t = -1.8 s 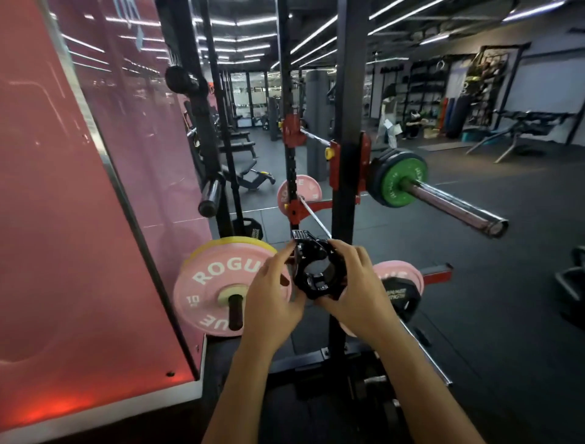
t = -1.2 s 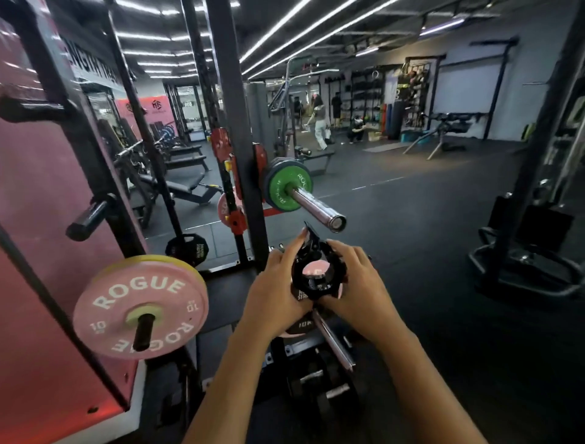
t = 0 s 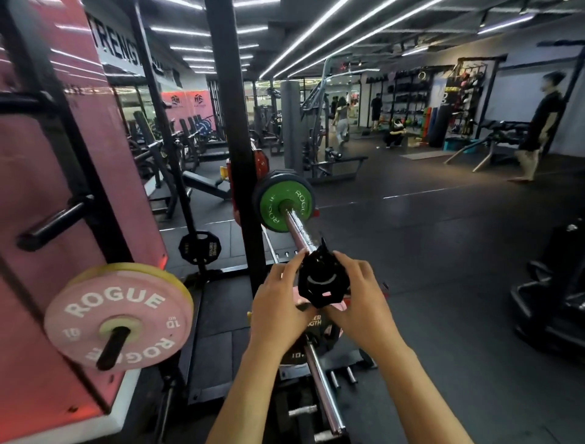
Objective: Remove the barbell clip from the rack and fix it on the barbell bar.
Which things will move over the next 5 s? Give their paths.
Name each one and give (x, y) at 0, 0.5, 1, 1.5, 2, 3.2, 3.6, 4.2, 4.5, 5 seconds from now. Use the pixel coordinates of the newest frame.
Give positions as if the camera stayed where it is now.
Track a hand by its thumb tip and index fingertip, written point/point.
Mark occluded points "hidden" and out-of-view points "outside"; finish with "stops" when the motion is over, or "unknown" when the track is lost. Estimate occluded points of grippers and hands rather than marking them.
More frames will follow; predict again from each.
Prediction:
black barbell clip: (323, 277) (323, 269) (315, 259) (299, 226) (292, 209) (288, 205) stops
left hand: (319, 304)/(304, 250) (316, 294)/(307, 245) (304, 281)/(293, 243) (304, 241)/(286, 220) (290, 222)/(276, 201) (285, 218)/(278, 198) (284, 214)/(276, 185) (288, 213)/(279, 193) stops
right hand: (321, 301)/(331, 253) (319, 291)/(334, 246) (319, 282)/(330, 236) (311, 252)/(312, 213) (300, 226)/(303, 197) (291, 217)/(290, 187) (294, 215)/(297, 192) (293, 220)/(295, 194) stops

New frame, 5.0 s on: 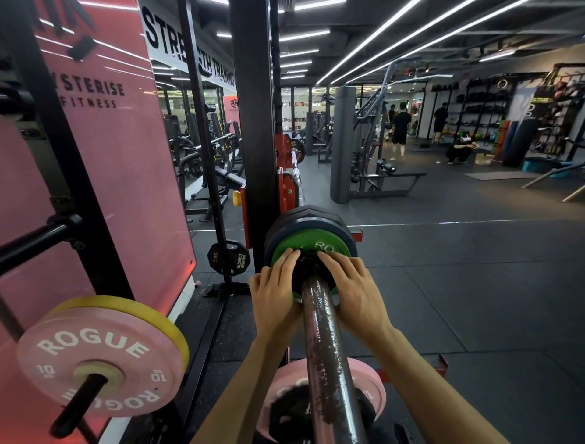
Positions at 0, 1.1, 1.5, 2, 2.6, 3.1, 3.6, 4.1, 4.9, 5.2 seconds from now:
left hand: (313, 285)/(294, 253) (314, 324)/(288, 285) outside/(288, 370) outside unknown
right hand: (315, 297)/(322, 252) (321, 337)/(338, 277) outside/(383, 365) outside unknown

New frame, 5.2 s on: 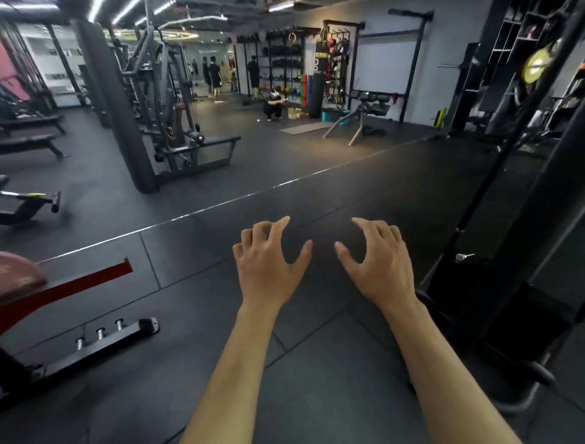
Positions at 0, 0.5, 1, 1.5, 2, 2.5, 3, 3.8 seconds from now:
left hand: (309, 239)/(286, 217) (301, 174)/(285, 164) (242, 150)/(228, 147) (196, 137)/(183, 135) (167, 125)/(155, 124) (119, 124)/(108, 121) (71, 122)/(58, 120) outside
right hand: (339, 241)/(356, 218) (313, 172)/(320, 162) (258, 151)/(264, 142) (215, 134)/(219, 128) (181, 125)/(184, 120) (133, 122)/(134, 119) (85, 120)/(86, 116) (14, 121)/(13, 117)

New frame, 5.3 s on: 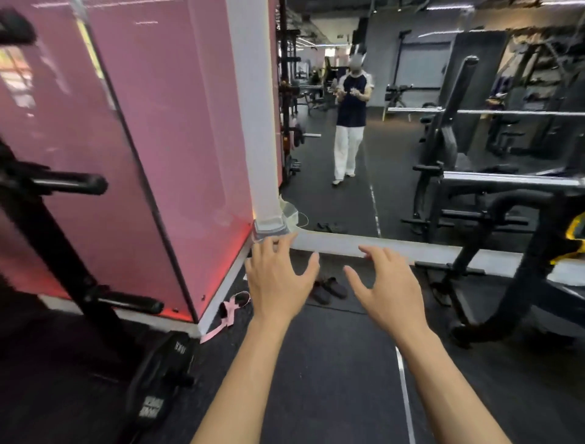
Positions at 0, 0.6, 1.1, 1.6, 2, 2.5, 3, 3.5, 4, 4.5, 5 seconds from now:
black barbell clip: (15, 179) (15, 179) (15, 179) (15, 179) (15, 179) (15, 179) (19, 180) (27, 181) (52, 186) (107, 193) (121, 220)
left hand: (315, 253)/(296, 234) (224, 189)/(207, 181) (155, 193)/(130, 192) (107, 195)/(78, 194) (64, 194)/(34, 192) (34, 187)/outside (34, 187)/(0, 171) (46, 189)/(4, 170) (61, 201)/(27, 174) (121, 201)/(89, 181) (143, 225)/(106, 202)
right hand: (347, 269)/(361, 249) (241, 194)/(248, 182) (173, 188)/(170, 176) (135, 189)/(129, 178) (100, 187)/(92, 174) (60, 188)/(46, 169) (44, 184)/(28, 159) (56, 179)/(36, 161) (90, 191)/(63, 166) (135, 198)/(116, 171) (156, 224)/(131, 194)

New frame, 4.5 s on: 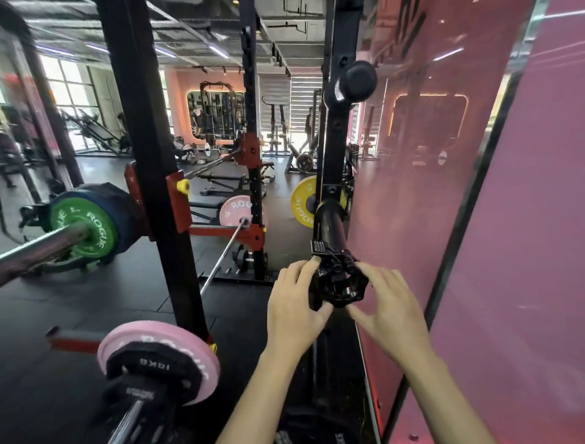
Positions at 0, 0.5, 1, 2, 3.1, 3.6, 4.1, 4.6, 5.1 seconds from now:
black barbell clip: (339, 279) (277, 338) outside outside outside outside outside outside outside
left hand: (330, 302)/(317, 261) (265, 372)/(244, 314) outside outside outside outside outside outside outside
right hand: (349, 310)/(355, 268) (290, 384)/(295, 322) outside outside outside outside outside outside outside

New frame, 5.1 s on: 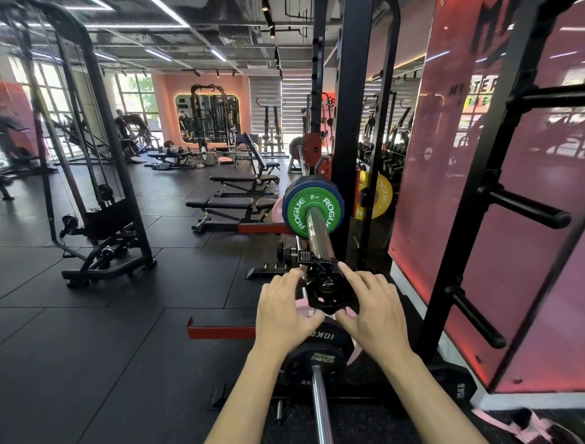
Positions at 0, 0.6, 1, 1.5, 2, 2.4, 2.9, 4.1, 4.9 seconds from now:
black barbell clip: (326, 286) (329, 288) (328, 277) (323, 251) (319, 223) (316, 214) stops
left hand: (322, 306)/(307, 273) (327, 312)/(312, 257) (326, 300)/(316, 245) (313, 274)/(312, 227) (312, 241)/(311, 205) (308, 234)/(308, 199) (307, 230)/(303, 198) (298, 224)/(298, 186) (307, 223)/(309, 199)
right hand: (341, 309)/(343, 263) (335, 314)/(344, 263) (333, 304)/(342, 254) (330, 275)/(337, 235) (322, 244)/(329, 213) (324, 228)/(327, 206) (324, 225)/(328, 201) (317, 219)/(315, 192) (321, 221)/(323, 200)

